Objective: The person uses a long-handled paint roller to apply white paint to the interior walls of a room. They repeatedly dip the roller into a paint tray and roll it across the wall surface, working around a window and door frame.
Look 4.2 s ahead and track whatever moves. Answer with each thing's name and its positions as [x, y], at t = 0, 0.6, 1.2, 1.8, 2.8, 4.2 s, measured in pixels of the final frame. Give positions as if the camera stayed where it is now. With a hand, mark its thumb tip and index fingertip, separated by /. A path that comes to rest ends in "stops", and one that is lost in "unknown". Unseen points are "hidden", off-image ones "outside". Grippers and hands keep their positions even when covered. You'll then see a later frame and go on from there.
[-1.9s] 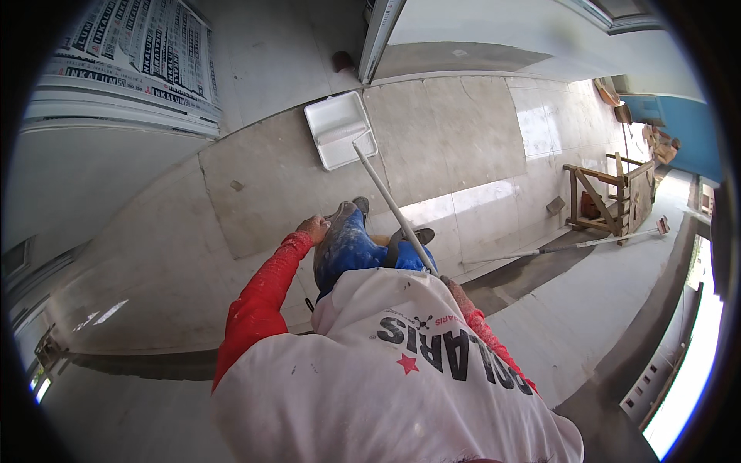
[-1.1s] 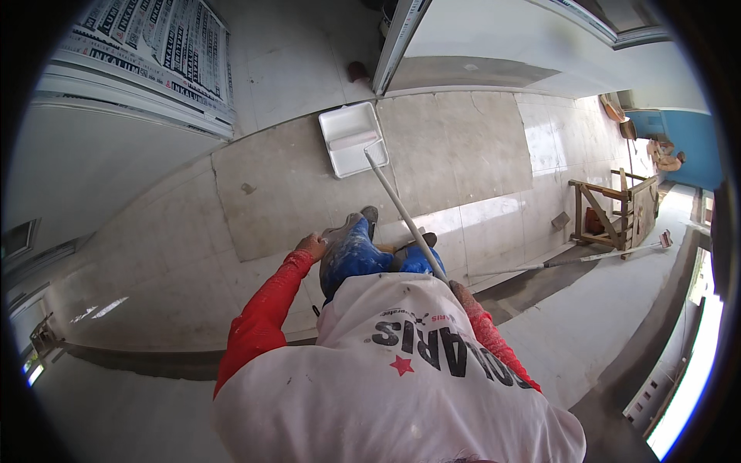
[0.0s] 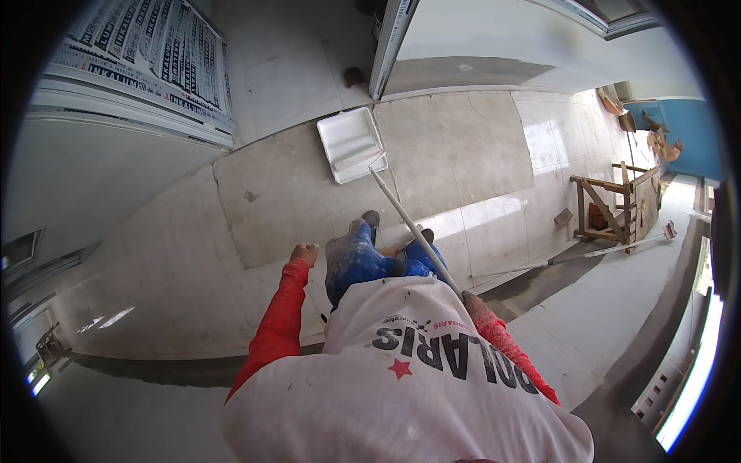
long-handled paint roller: [405, 216] [441, 215] [474, 182] [474, 161] [468, 165] [547, 170]
left hand: [317, 245]/[313, 252] [435, 196]/[433, 206] [454, 162]/[456, 169] [452, 146]/[454, 154] [447, 142]/[447, 150] [520, 136]/[517, 144]
right hand: [448, 289]/[454, 291] [489, 312]/[490, 308] [520, 270]/[517, 269] [532, 251]/[527, 254] [514, 256]/[509, 257] [593, 282]/[587, 280]

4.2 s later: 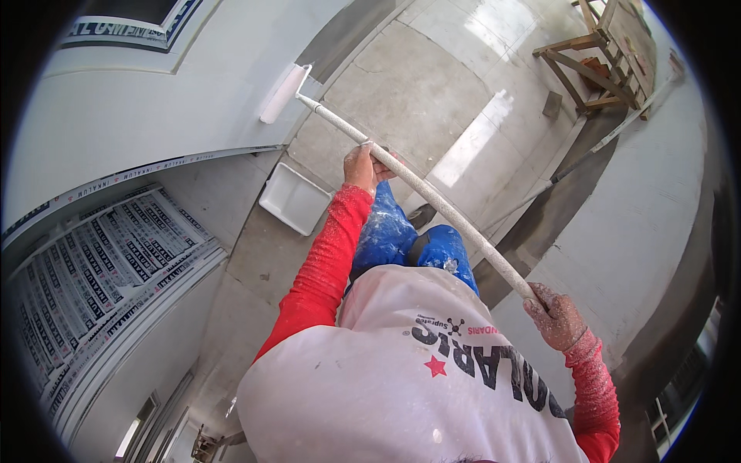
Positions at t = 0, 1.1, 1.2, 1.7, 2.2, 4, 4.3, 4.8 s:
long-handled paint roller: [408, 176] [420, 116] [425, 117] [443, 135] [410, 127] [451, 84] [467, 60] [524, 56]
left hand: [368, 141]/[376, 147] [386, 101]/[392, 108] [388, 101]/[395, 108] [389, 103]/[400, 115] [376, 112]/[382, 120] [412, 77]/[418, 86] [420, 49]/[427, 58] [456, 25]/[458, 37]
right hand: [528, 305]/[530, 291] [533, 196]/[531, 195] [555, 223]/[551, 217] [576, 273]/[570, 258] [488, 181]/[492, 186] [542, 121]/[543, 131] [557, 94]/[557, 102] [650, 171]/[640, 168]

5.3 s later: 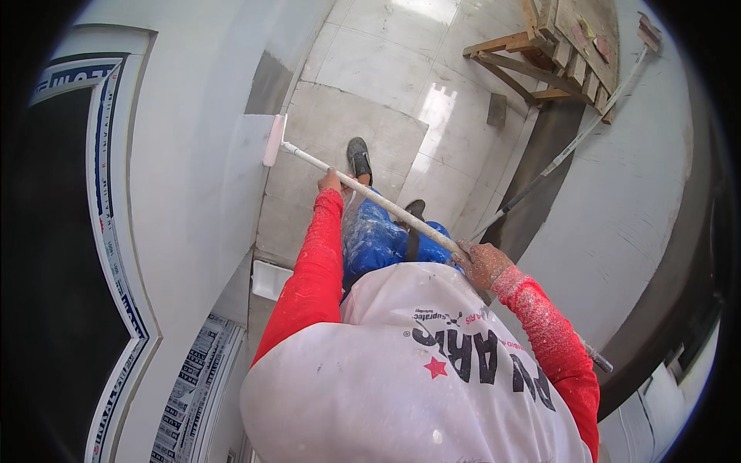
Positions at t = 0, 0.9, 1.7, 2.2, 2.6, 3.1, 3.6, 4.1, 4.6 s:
long-handled paint roller: [377, 199] [462, 83] [500, 22] [464, 53] [422, 90] [409, 104] [426, 107] [404, 111] [433, 98]
left hand: [330, 166]/[339, 173] [418, 70]/[426, 82] [462, 19]/[471, 31] [437, 51]/[447, 59] [390, 86]/[398, 91] [377, 98]/[386, 103] [391, 97]/[400, 102] [373, 101]/[381, 106] [388, 84]/[398, 89]
right hand: [459, 259]/[465, 253] [591, 151]/[588, 142] [620, 69]/[614, 64] [601, 96]/[597, 93] [540, 120]/[537, 118] [530, 151]/[525, 149] [597, 199]/[588, 187] [514, 154]/[513, 148] [593, 185]/[586, 174]

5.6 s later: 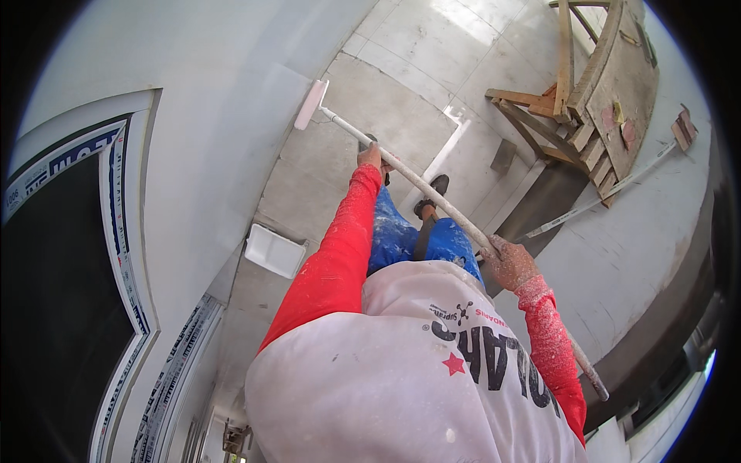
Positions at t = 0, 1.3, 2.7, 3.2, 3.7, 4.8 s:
long-handled paint roller: [410, 175] [414, 174] [410, 175] [450, 220] [412, 199] [383, 213]
left hand: [374, 140]/[380, 147] [368, 131]/[373, 138] [372, 139]/[379, 143] [406, 176]/[413, 176] [375, 155]/[382, 161] [350, 172]/[358, 177]
right hand: [484, 250]/[488, 240] [490, 253]/[493, 242] [499, 269]/[502, 255] [564, 344]/[564, 326] [471, 271]/[478, 259] [446, 286]/[453, 272]

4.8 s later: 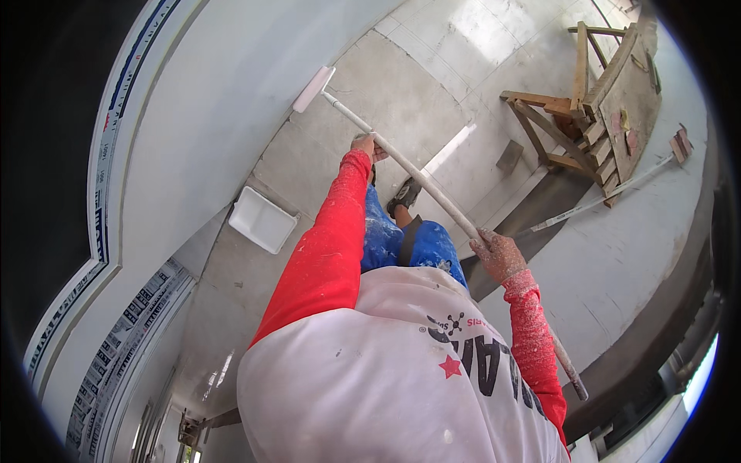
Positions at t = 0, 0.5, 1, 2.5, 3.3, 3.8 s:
long-handled paint roller: [409, 168] [399, 199] [399, 205] [359, 212] [333, 278] [335, 235]
left hand: [373, 130]/[380, 137] [366, 162]/[374, 169] [365, 163]/[372, 169] [339, 179]/[347, 187] [323, 262]/[337, 263] [319, 200]/[327, 206]
right hand: [476, 244]/[480, 234] [499, 323]/[501, 307] [479, 303]/[480, 289] [421, 293]/[427, 281] [456, 427]/[459, 409] [388, 316]/[398, 304]

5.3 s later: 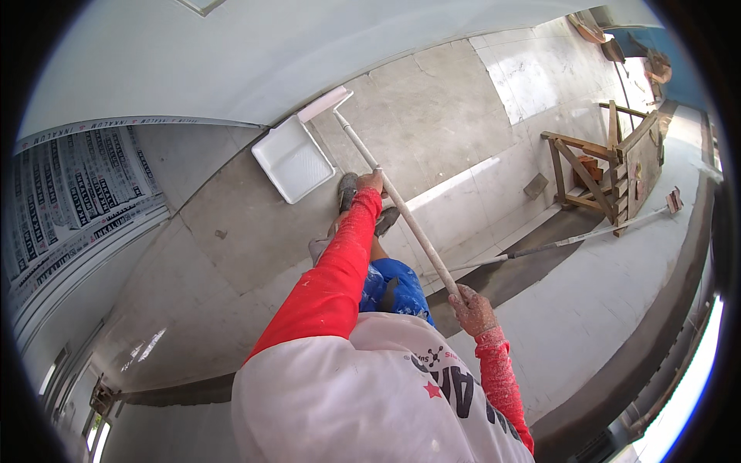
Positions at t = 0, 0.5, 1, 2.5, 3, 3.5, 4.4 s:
long-handled paint roller: [394, 194] [409, 218] [375, 198] [354, 229] [339, 246] [331, 255] [334, 305]
left hand: [376, 164]/[381, 178] [382, 181]/[398, 200] [350, 159]/[359, 172] [331, 181]/[339, 192] [321, 199]/[330, 213] [314, 203]/[322, 214] [308, 256]/[321, 271]
right hand: [451, 296]/[455, 289] [511, 397]/[509, 382] [438, 301]/[443, 293] [397, 321]/[404, 313] [405, 374]/[409, 361] [391, 384]/[401, 368] [418, 456]/[425, 438]

